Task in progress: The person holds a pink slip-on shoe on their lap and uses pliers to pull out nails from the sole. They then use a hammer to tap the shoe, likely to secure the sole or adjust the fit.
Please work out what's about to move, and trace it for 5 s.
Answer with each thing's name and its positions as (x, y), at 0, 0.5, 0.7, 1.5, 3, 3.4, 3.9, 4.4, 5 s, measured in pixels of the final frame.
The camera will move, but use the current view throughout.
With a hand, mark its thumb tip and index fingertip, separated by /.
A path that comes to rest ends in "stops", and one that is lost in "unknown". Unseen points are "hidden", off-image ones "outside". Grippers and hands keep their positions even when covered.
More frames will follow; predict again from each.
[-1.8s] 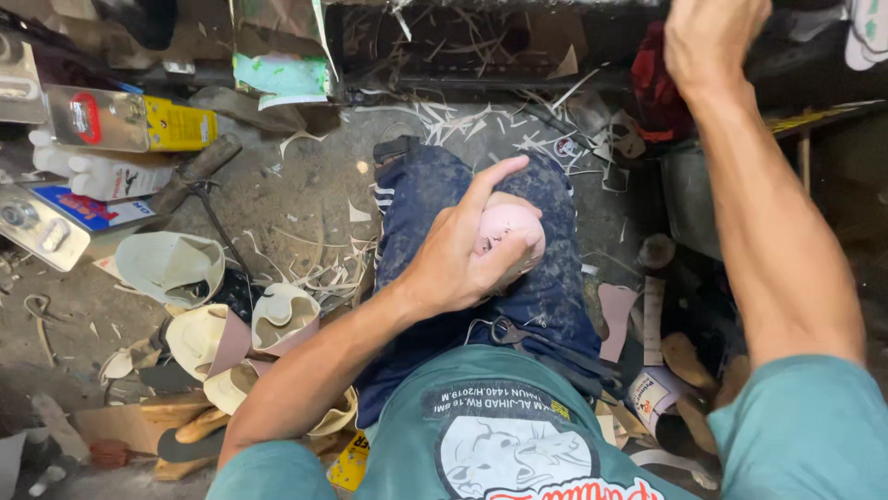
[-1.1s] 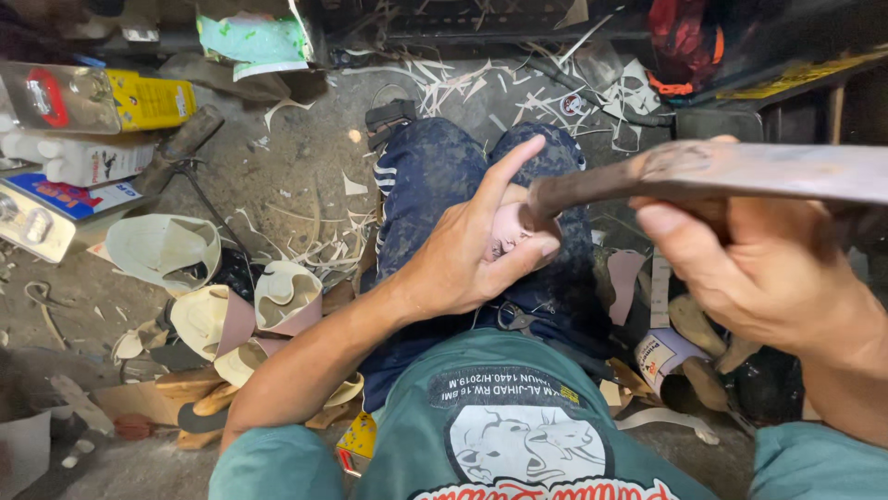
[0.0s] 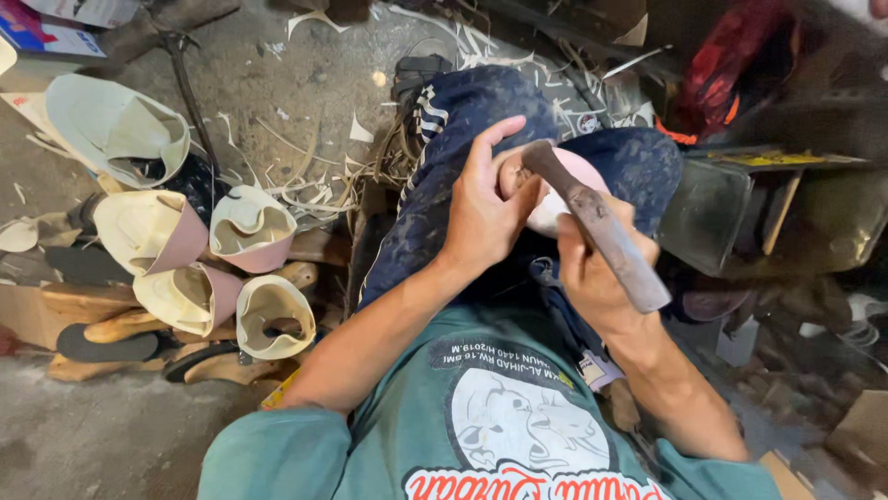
pink slip-on shoe on a wooden last: (552, 192) (556, 186) (552, 190) (557, 189) (536, 184) (572, 219) (641, 276) (647, 283) (623, 281)
cobbler's hammer with long steel head: (594, 215) (673, 245) (660, 240) (629, 198) (606, 204) (755, 222) outside (836, 374) (775, 340)
left hand: (553, 182)/(524, 122) (539, 169)/(511, 113) (544, 171)/(515, 116) (556, 187)/(515, 105) (530, 191)/(488, 93) (584, 239)/(555, 123) (658, 312)/(687, 206) (656, 319)/(695, 227) (631, 324)/(660, 230)
right hand: (599, 220)/(596, 221) (590, 217)/(584, 234) (570, 215)/(576, 213) (610, 212)/(612, 216) (588, 207)/(582, 213) (718, 231)/(708, 231) (829, 398)/(834, 373) (776, 378)/(770, 336) (734, 346)/(739, 360)

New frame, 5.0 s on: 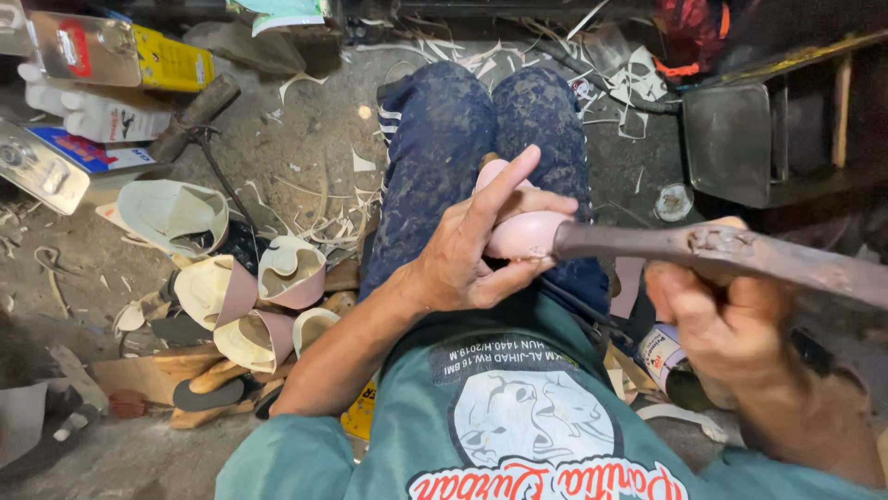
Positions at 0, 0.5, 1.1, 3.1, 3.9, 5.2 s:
pink slip-on shoe on a wooden last: (519, 222) (487, 173) (507, 172) (498, 165) (477, 173) (478, 174)
cobbler's hammer with long steel head: (724, 247) (734, 190) (736, 176) hidden hidden hidden
left hand: (550, 264)/(527, 162) (629, 262)/(636, 187) (511, 211)/(494, 174) (503, 201)/(489, 172) (440, 148)/(490, 129) (432, 153)/(497, 126)
right hand: (683, 264)/(693, 278) (701, 198)/(681, 239) (703, 186)/(692, 200) outside (561, 79)/(565, 60) (565, 78)/(566, 64)

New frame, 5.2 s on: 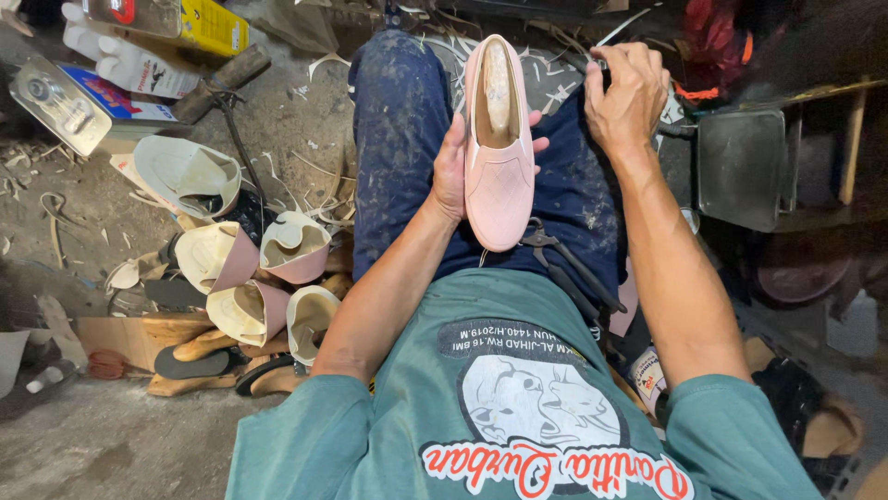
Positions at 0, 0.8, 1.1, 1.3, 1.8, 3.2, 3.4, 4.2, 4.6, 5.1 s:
pink slip-on shoe on a wooden last: (498, 146) (495, 166) (537, 146) (521, 146) (480, 127) (480, 129) (475, 132) (476, 130) (531, 135) (538, 148)
left hand: (457, 117)/(522, 102) (462, 130)/(538, 133) (458, 175)/(461, 156) (540, 127)/(512, 57) (458, 122)/(434, 83) (459, 112)/(457, 90) (464, 116)/(460, 91) (471, 128)/(467, 101) (489, 197)/(481, 151) (478, 204)/(481, 163)
right hand: (593, 66)/(595, 54) (605, 68)/(595, 54) (582, 141)/(585, 103) (551, 150)/(566, 101) (501, 134)/(513, 86) (503, 120)/(505, 89) (506, 107)/(498, 93) (508, 110)/(498, 93) (583, 195)/(596, 151) (573, 282)/(585, 269)

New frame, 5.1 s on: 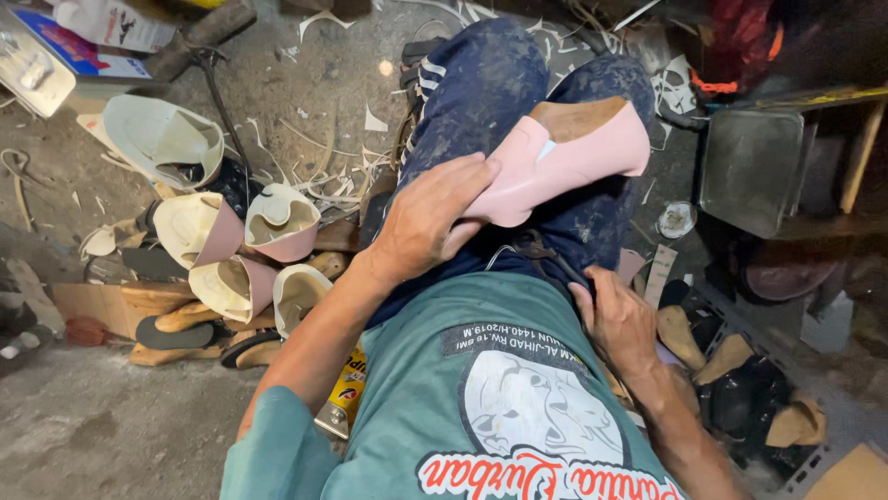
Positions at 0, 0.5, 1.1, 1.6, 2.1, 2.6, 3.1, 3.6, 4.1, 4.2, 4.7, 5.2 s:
pink slip-on shoe on a wooden last: (558, 158) (544, 132) (535, 135) (537, 140) (537, 140) (549, 100) (556, 92) (549, 109) (551, 118) (552, 119) (543, 123) (547, 117)
dark metal pincer pliers: (559, 264) (587, 245) (531, 219) (533, 217) (538, 200) (547, 170) (549, 169) (535, 202) (542, 214) (545, 202) (530, 170) (562, 170)
left hand: (487, 212)/(494, 171) (492, 167)/(500, 122) (484, 169)/(489, 124) (485, 180)/(491, 136) (484, 175)/(492, 130) (497, 135)/(503, 91) (493, 127)/(509, 83) (492, 179)/(499, 114) (512, 137)/(504, 106) (508, 136)/(502, 104) (491, 143)/(498, 107) (496, 137)/(502, 97)
right hand: (575, 287)/(588, 274) (592, 281)/(554, 242) (532, 251)/(528, 211) (532, 250)/(521, 241) (538, 238)/(541, 253) (548, 202)/(549, 204) (549, 195)/(547, 182) (538, 222)/(537, 219) (543, 241)/(534, 219) (547, 238)/(550, 181) (547, 196)/(539, 158) (564, 202)/(567, 194)

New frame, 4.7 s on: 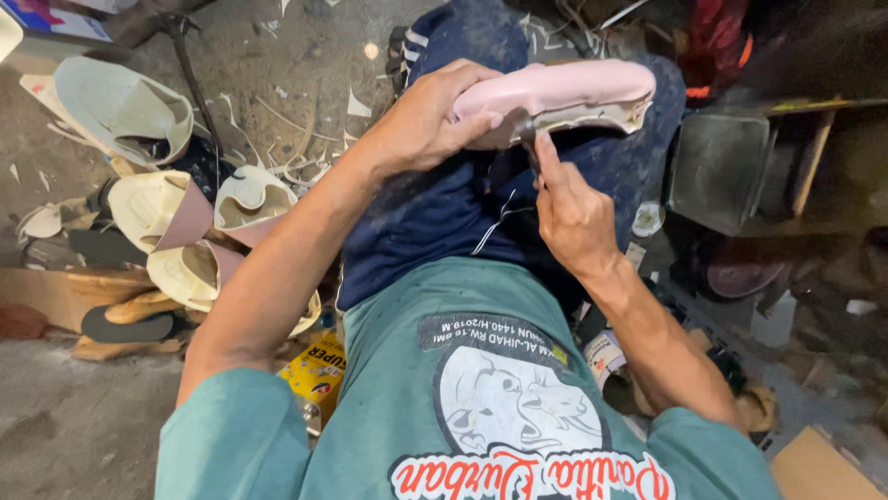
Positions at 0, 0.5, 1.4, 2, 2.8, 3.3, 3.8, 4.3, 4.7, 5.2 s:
pink slip-on shoe on a wooden last: (551, 100) (556, 93) (561, 98) (539, 106) (539, 98) (536, 114) (537, 128) (540, 127) (537, 129) (529, 128)
cobbler's hammer with long steel head: hidden hidden hidden hidden hidden hidden hidden (594, 142) (619, 139) (570, 132)
dark metal pincer pliers: (531, 150) (559, 154) (590, 152) (544, 179) (521, 176) (549, 270) stops
left hand: (499, 118)/(505, 83) (505, 111)/(510, 71) (523, 108)/(510, 73) (470, 138)/(480, 83) (472, 129)/(481, 93) (483, 120)/(483, 91) (494, 101)/(488, 86) (502, 99)/(494, 85) (495, 103)/(487, 87) (462, 84)/(484, 88)
right hand: (548, 177)/(545, 136) (564, 184)/(566, 176) (578, 190)/(612, 149) (541, 206)/(536, 211) (519, 195)/(523, 202) (581, 244)/(583, 221) outside (570, 151)/(574, 143) (594, 154)/(578, 180) (538, 139)/(553, 135)

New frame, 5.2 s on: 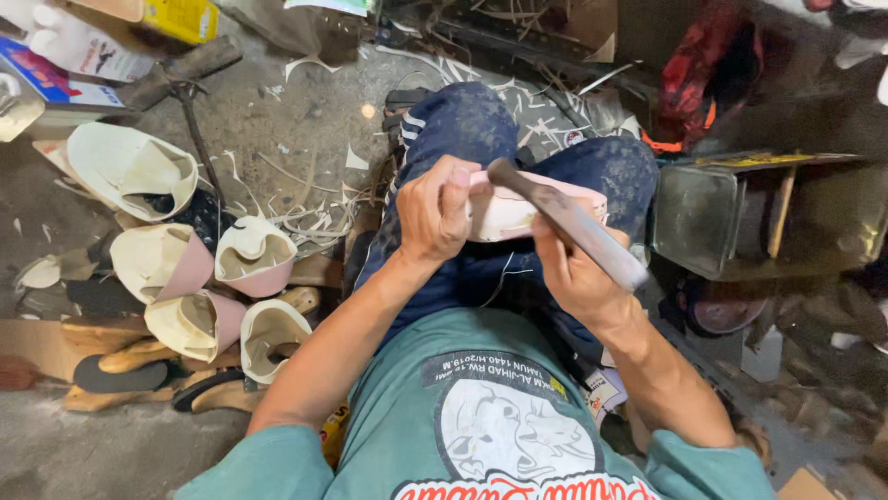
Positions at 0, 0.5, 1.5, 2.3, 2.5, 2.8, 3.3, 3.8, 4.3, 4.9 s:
pink slip-on shoe on a wooden last: (520, 206) (520, 206) (538, 185) (527, 180) (534, 184) (521, 205) (561, 199) (552, 204) stops
cobbler's hammer with long steel head: (558, 211) (624, 216) (612, 228) (612, 213) (641, 204) (720, 227) (724, 256) (730, 226) (715, 129) (730, 170)
left hand: (460, 170)/(479, 168) (463, 165)/(477, 169) (501, 221)/(486, 146) (497, 225)/(484, 153) (498, 235)/(486, 153) (527, 257)/(497, 193) (541, 249)/(544, 190) (529, 250)/(530, 221) (528, 248)/(530, 219) (531, 233)/(530, 203)
right hand: (529, 217)/(542, 212) (582, 216)/(567, 243) (588, 246)/(582, 252) (579, 224)/(595, 230) (619, 224)/(634, 240) (681, 231)/(673, 260) (696, 259)/(684, 280) (702, 242)/(695, 234) (665, 178)/(668, 179) (699, 197)/(697, 187)

